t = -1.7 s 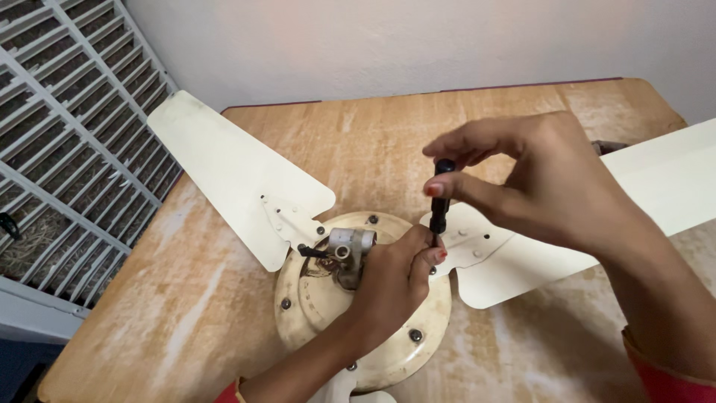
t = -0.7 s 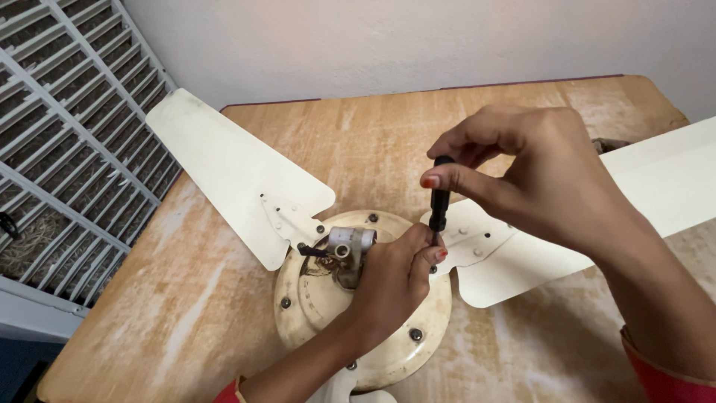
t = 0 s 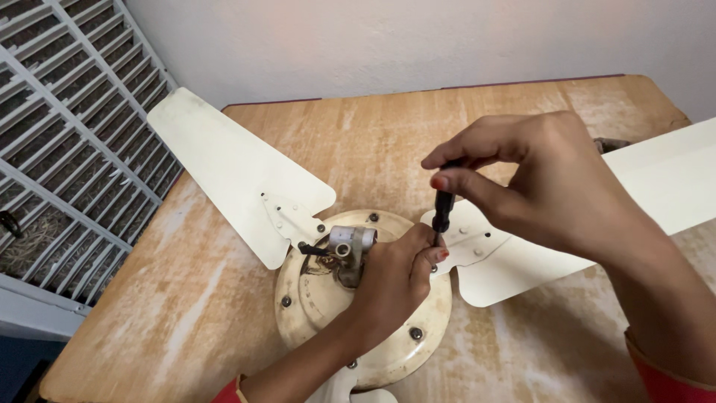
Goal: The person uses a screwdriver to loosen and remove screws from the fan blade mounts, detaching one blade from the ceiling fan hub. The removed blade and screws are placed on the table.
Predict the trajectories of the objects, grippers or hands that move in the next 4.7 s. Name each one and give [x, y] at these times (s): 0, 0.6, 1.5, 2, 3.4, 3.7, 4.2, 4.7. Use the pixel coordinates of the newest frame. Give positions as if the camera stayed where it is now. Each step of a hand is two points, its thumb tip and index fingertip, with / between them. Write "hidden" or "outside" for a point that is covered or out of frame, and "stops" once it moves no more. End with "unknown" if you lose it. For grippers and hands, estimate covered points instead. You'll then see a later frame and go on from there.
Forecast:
right hand: [442, 180]/[435, 159] [435, 183]/[439, 152] [433, 184]/[437, 160] [437, 184]/[441, 164] [453, 182]/[450, 157] [453, 182]/[443, 162] [455, 182]/[447, 157] [432, 189]/[436, 149]

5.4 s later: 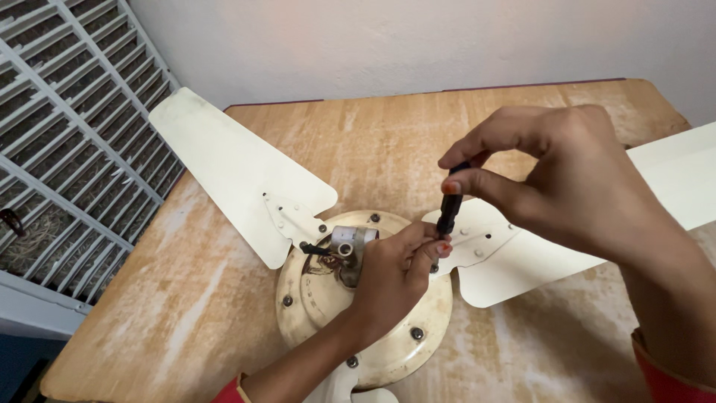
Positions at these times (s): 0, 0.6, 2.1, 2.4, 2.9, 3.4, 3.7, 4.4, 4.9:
right hand: [456, 182]/[456, 159] [450, 184]/[450, 150] [450, 181]/[460, 150] [454, 181]/[450, 151] [449, 189]/[445, 147] [445, 191]/[446, 153] [457, 188]/[452, 165] [450, 183]/[460, 147] [449, 181]/[457, 145]

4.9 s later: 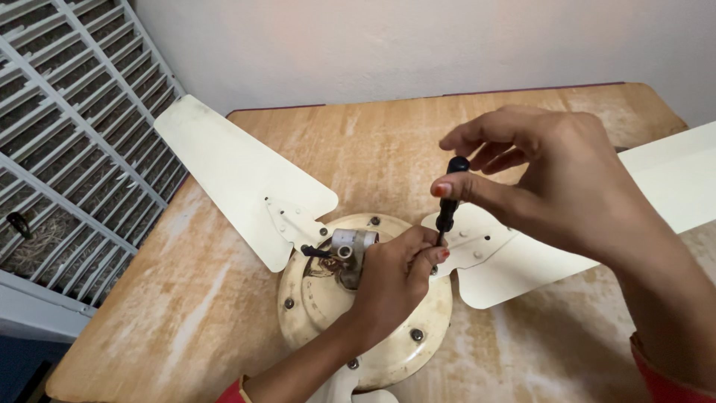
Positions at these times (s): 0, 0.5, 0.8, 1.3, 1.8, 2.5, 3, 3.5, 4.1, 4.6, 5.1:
right hand: [448, 185]/[455, 149] [443, 187]/[449, 155] [453, 180]/[454, 161] [457, 184]/[458, 156] [448, 189]/[457, 153] [457, 190]/[464, 158] [461, 178]/[458, 159] [454, 181]/[457, 156] [449, 187]/[449, 149] [445, 191]/[451, 149] [452, 179]/[450, 156]

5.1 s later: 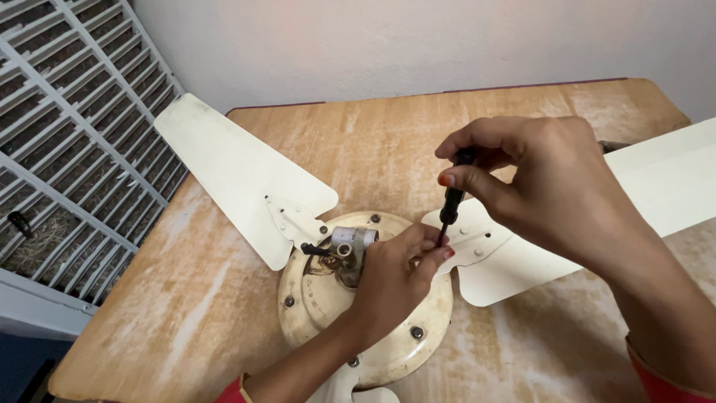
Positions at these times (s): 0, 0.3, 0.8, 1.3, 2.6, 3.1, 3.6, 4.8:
black-handled screwdriver: [452, 200] [456, 197] [392, 194] [382, 193] [390, 190] [401, 187] [402, 194] [426, 176]
small dark metal screw: [434, 267] [434, 267] [434, 267] hidden [445, 217] [446, 187] [444, 202] hidden
left hand: [445, 251]/[441, 244] [442, 251]/[440, 242] [426, 232]/[427, 229] [419, 229]/[422, 226] [421, 230]/[423, 229] [424, 237]/[426, 235] [425, 245]/[428, 242] [440, 223]/[441, 221]
right hand: [451, 176]/[448, 153] [457, 171]/[456, 150] [506, 211]/[507, 201] [430, 272]/[438, 255] [452, 218]/[451, 208] [463, 191]/[460, 184] [460, 199]/[457, 196] [463, 210]/[459, 210]

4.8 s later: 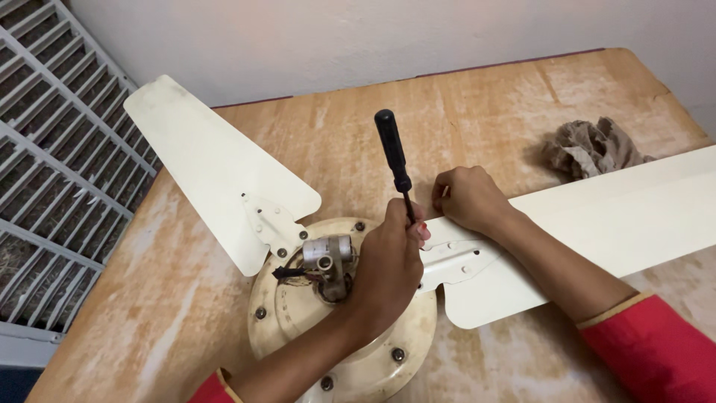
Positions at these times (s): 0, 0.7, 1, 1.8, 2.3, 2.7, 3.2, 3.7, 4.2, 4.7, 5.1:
black-handled screwdriver: [399, 171] [397, 166] [391, 182] [409, 168] [415, 176] [414, 172] [411, 178] [408, 181] [408, 183] [399, 187] [400, 186]
left hand: [417, 221]/[418, 219] [414, 219]/[417, 211] [405, 219]/[411, 209] [388, 229]/[403, 215] [387, 236]/[401, 212] [389, 224]/[398, 209] [394, 222]/[400, 219] [392, 226]/[400, 217] [396, 240]/[399, 196] [400, 218]/[403, 215] [398, 222]/[405, 222]
right hand: [443, 200]/[439, 201] [434, 153]/[429, 167] [399, 197]/[402, 181] [413, 181]/[401, 187] [401, 192]/[403, 178] [406, 187]/[398, 170] [404, 195]/[398, 181] [403, 202]/[397, 186] [401, 204]/[397, 193] [394, 210]/[398, 202] [392, 146]/[382, 140]

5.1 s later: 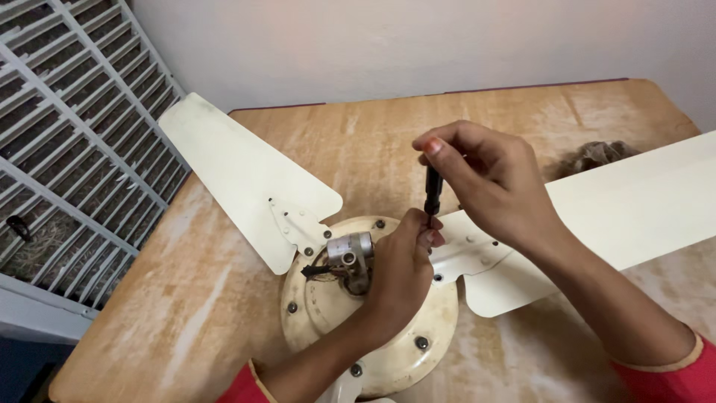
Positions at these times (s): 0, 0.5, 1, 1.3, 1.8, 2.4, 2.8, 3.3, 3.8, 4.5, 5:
black-handled screwdriver: [433, 193] [434, 186] [428, 193] [422, 191] [423, 190] [427, 223] [428, 223] [425, 194] [434, 193] stops
left hand: [427, 227]/[434, 228] [425, 231]/[435, 225] [423, 235]/[433, 234] [414, 247]/[435, 229] [418, 244]/[435, 231] [420, 253]/[435, 231] [422, 252]/[436, 233] [425, 227]/[428, 229] stops
right hand: [431, 154]/[421, 148] [431, 156]/[419, 155] [427, 164]/[415, 169] [420, 165]/[409, 170] [419, 164]/[412, 170] [409, 125]/[434, 170] [401, 145]/[431, 168] [389, 135]/[411, 178] [413, 171]/[430, 157] [433, 171]/[433, 157] [437, 168]/[430, 153]

